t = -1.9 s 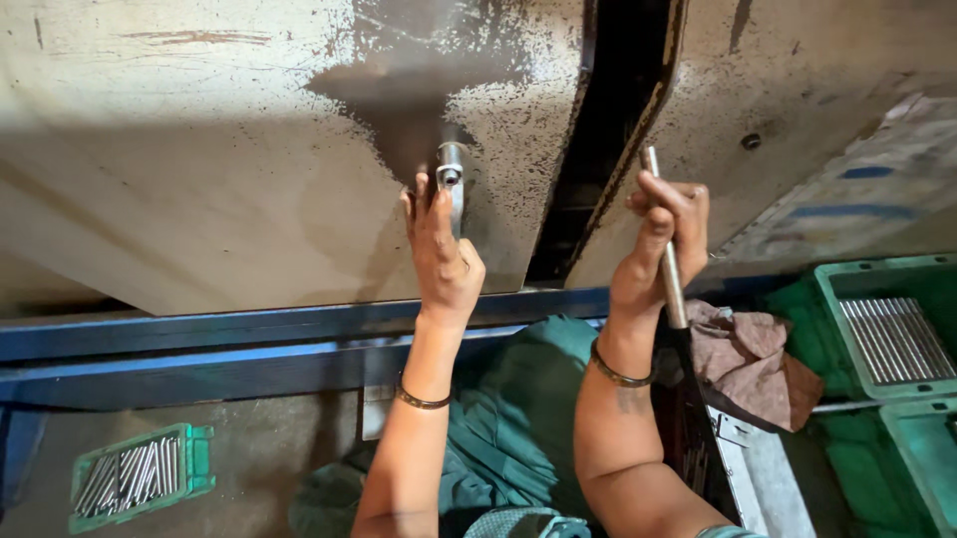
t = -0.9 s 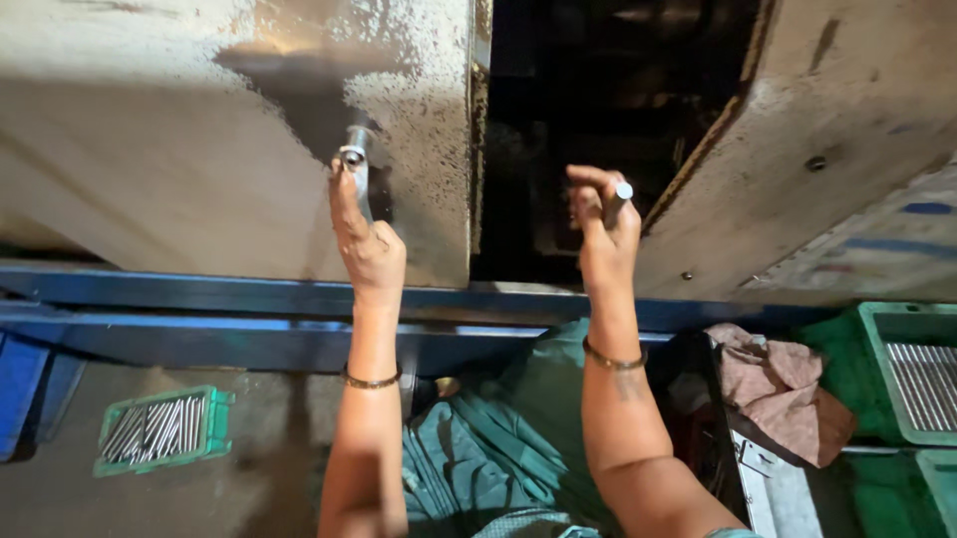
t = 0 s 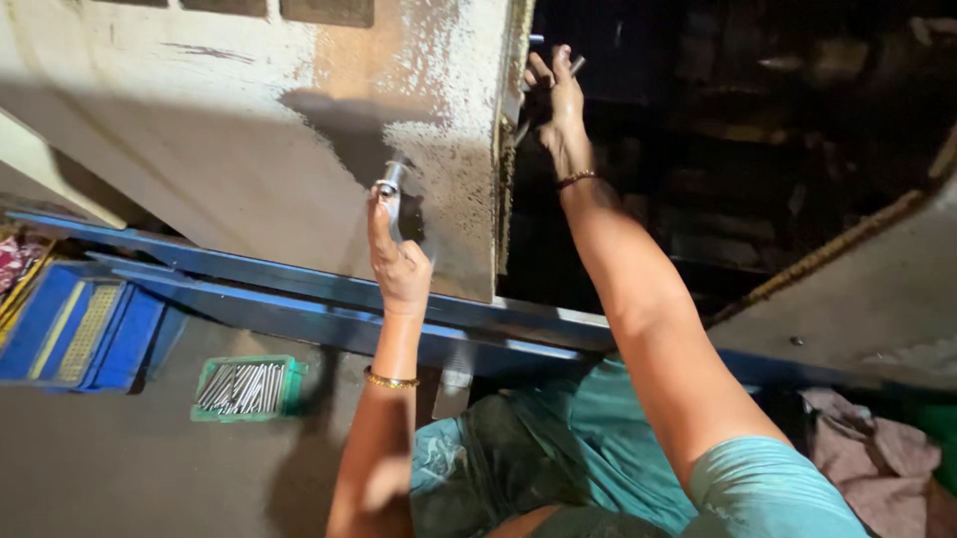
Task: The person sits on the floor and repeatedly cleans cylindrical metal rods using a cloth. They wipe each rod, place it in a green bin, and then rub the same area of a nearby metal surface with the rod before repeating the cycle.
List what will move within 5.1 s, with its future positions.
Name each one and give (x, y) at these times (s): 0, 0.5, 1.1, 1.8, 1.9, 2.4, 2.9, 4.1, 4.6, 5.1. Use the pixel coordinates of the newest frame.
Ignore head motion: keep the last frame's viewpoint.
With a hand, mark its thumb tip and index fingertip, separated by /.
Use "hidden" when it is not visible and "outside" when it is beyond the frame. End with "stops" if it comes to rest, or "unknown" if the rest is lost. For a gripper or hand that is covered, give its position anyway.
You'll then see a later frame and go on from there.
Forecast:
beige sliding machine door with metal handle: (254, 142) (261, 154) (255, 156) (263, 155) (265, 156) (266, 162) (264, 169) (262, 147) (258, 147) (292, 144)
steel rod: (562, 82) (566, 69) (571, 52) hidden hidden hidden (548, 44) (540, 49) stops
steel rod with machined tip: (535, 39) (599, 78) (545, 79) hidden hidden hidden hidden hidden (593, 151) hidden
left hand: (395, 237)/(375, 198) (398, 250)/(381, 217) (394, 255)/(377, 223) (404, 249)/(388, 213) (405, 248)/(390, 213) (401, 258)/(385, 225) (403, 264)/(380, 238) (407, 228)/(387, 184) (398, 227)/(373, 176) (398, 208)/(380, 177)
right hand: (568, 12)/(549, 11) (646, 20)/(600, 18) outside/(557, 13) (515, 21)/outside (539, 8)/outside (515, 20)/outside (503, 48)/(567, 14) (497, 3)/outside (565, 143)/(569, 151) outside

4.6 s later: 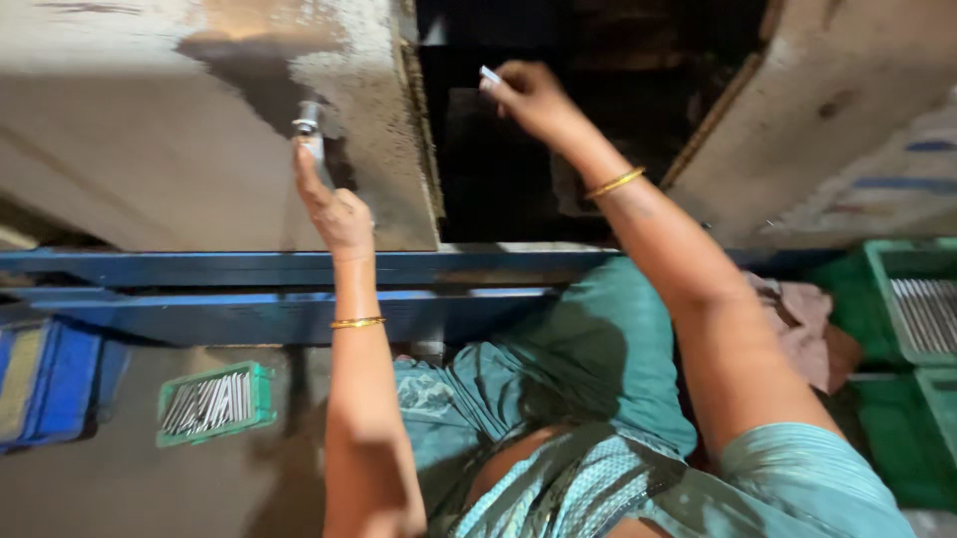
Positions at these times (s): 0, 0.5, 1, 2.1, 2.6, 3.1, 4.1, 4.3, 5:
beige sliding machine door with metal handle: (165, 120) (200, 115) (195, 118) (413, 94) (445, 181) stops
steel rod with machined tip: (498, 81) hidden hidden hidden (626, 258) (608, 308) (615, 315) (617, 316) (738, 312)
left hand: (329, 185)/(292, 132) (326, 169)/(301, 138) (336, 164)/(321, 133) (560, 219)/(557, 199) (571, 280)/(566, 240) (629, 315)/(613, 295) (622, 305)/(620, 303) (619, 303)/(621, 304) (731, 323)/(748, 290)
right hand: (471, 74)/(477, 84) (893, 48)/(871, 49) outside outside (643, 284)/(625, 250) (597, 317)/(593, 303) (595, 317)/(592, 310) (596, 316)/(593, 311) (707, 301)/(711, 281)

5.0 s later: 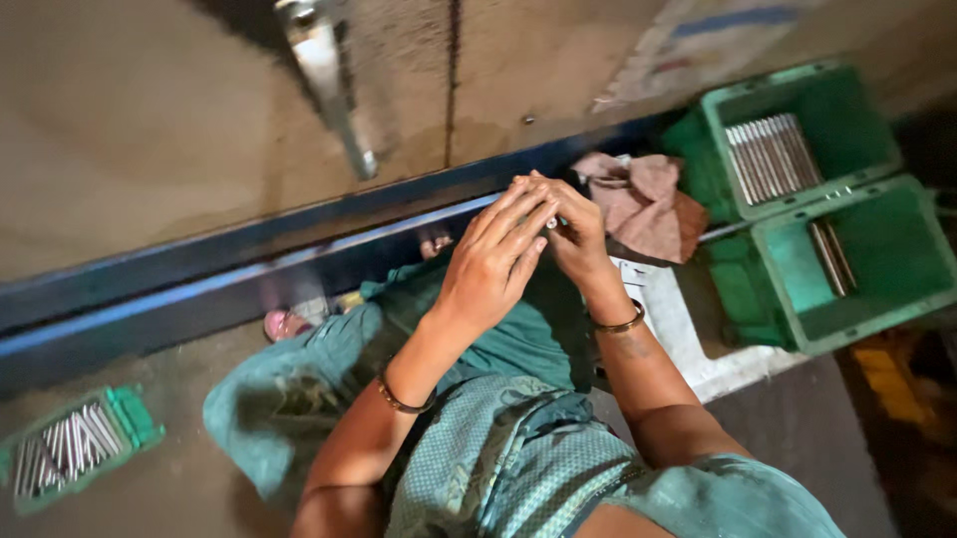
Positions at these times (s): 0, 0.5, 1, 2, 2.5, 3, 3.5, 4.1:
steel rod with machined tip: (553, 223) (710, 198) (711, 195) (508, 237) (467, 276) (466, 276) (465, 276) (454, 267)
small flat notched metal gauge: (632, 276) hidden hidden (453, 248) (451, 260) (450, 261) (447, 263) (443, 255)
left hand: (542, 241)/(550, 202) (643, 264)/(647, 261) (644, 264)/(643, 254) (432, 218)/(454, 236) (431, 223)/(448, 254) (432, 224)/(449, 251) (430, 226)/(447, 254) (423, 219)/(440, 248)
right hand: (530, 211)/(527, 189) (688, 213)/(696, 188) (694, 207)/(704, 180) (516, 246)/(506, 236) (473, 283)/(465, 275) (474, 281)/(468, 278) (473, 279)/(473, 287) (463, 272)/(455, 264)

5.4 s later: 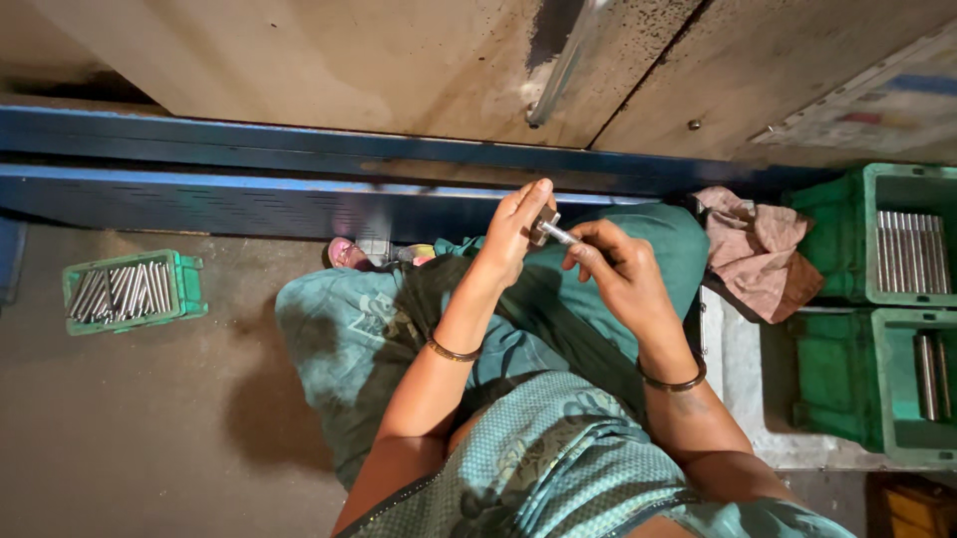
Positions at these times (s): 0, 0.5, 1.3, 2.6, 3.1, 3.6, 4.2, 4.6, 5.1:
steel rod with machined tip: (570, 241) (563, 246) (664, 227) (948, 213) (876, 252) (886, 260) hidden hidden hidden
small flat notched metal gauge: (544, 226) (554, 237) (607, 262) (719, 331) stops
pink cloth: (757, 253) (757, 253) (757, 253) (757, 253) (757, 253) (757, 253) (767, 235) (801, 220) (541, 185)
left hand: (543, 180)/(546, 212) (555, 191)/(558, 224) (624, 223)/(619, 234) (825, 313)/(871, 271) (821, 309)/(875, 266) (799, 294)/(860, 266) (755, 222)/(757, 210) (743, 181)/(745, 173) (440, 143)/(474, 106)
right hand: (575, 247)/(570, 241) (573, 248)/(566, 259) (639, 252)/(655, 244) (931, 217)/(931, 211) (873, 236)/(883, 232) (920, 231)/(929, 221) (929, 239)/outside (861, 287)/(807, 241) (609, 292)/(587, 238)

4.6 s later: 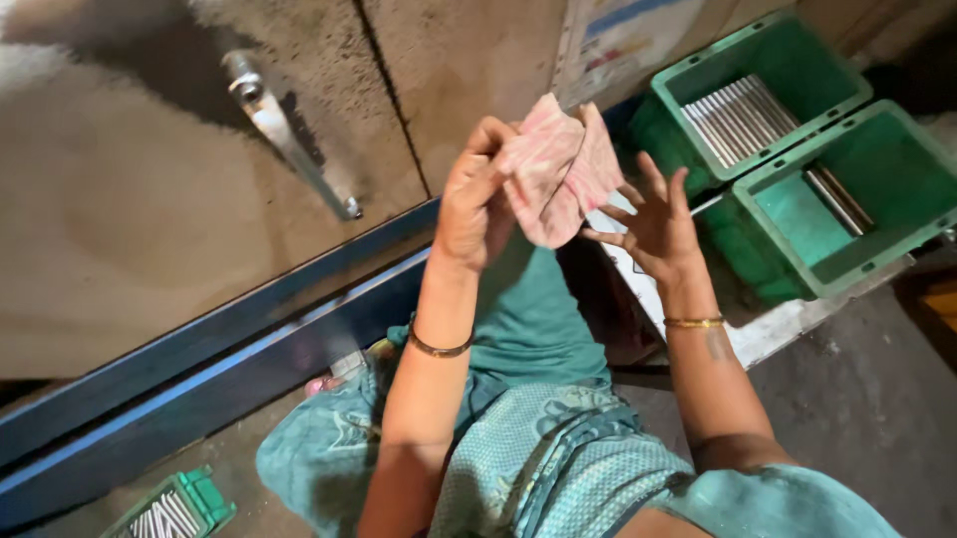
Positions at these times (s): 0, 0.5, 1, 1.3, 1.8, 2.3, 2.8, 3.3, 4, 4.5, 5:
pink cloth: (556, 169) (368, 254) (403, 274) (430, 264) (421, 272) (381, 263) (601, 168) (657, 172) (753, 217) (535, 230) (464, 240)
steel rod: (787, 215) (787, 215) (787, 215) (787, 215) (787, 215) (787, 215) (787, 215) (787, 215) (767, 223) (666, 238) (522, 258)
left hand: (504, 163)/(509, 154) (264, 273)/(285, 225) (284, 312)/(220, 275) (357, 306)/(264, 273) (403, 280)/(388, 259) (400, 276)/(388, 255) (553, 244)/(569, 194) (675, 177)/(657, 142) (753, 213)/(748, 178) (485, 217)/(513, 186) (399, 237)/(435, 189)
right hand: (685, 172)/(637, 157) (480, 303)/(449, 267) (490, 183)/(502, 220) (500, 174)/(429, 175) (438, 282)/(409, 257) (448, 295)/(430, 226) (670, 153)/(630, 142) (692, 177)/(715, 132) (784, 226)/(800, 231) (783, 225)/(802, 232) unknown

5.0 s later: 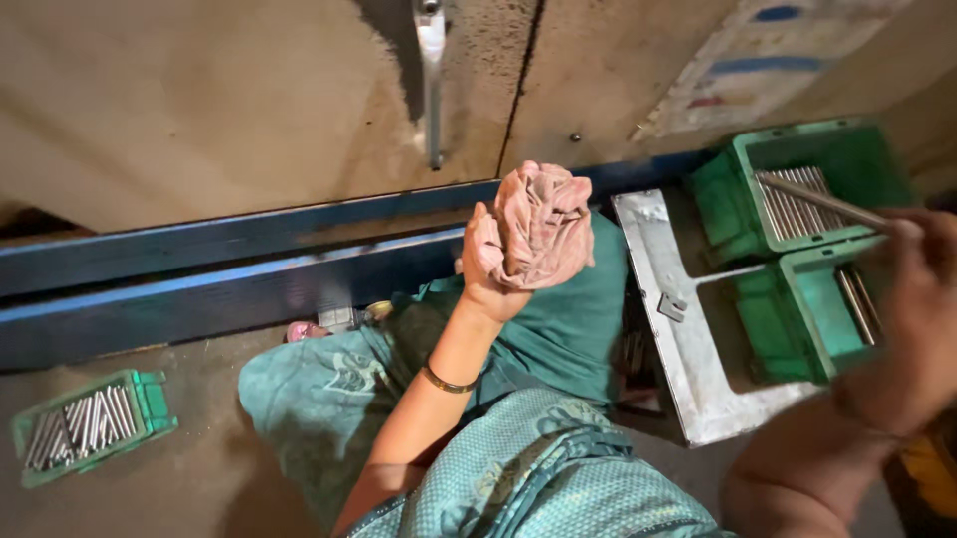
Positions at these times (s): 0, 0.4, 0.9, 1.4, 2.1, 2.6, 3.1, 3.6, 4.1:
pink cloth: (538, 226) (435, 238) (313, 250) (398, 202) (434, 253) (462, 262) (492, 255) (467, 262) (519, 267)
steel rod: (577, 267) (410, 238) (378, 279) (439, 166) (410, 200) (497, 216) (499, 195) (424, 196) (475, 202)
left hand: (479, 202)/(526, 169) (431, 229)/(438, 211) (299, 235)/(327, 223) (377, 218)/(397, 185) (436, 231)/(431, 213) (484, 260)/(459, 246) (474, 225)/(484, 215) (390, 203)/(429, 191) (456, 217)/(478, 204)

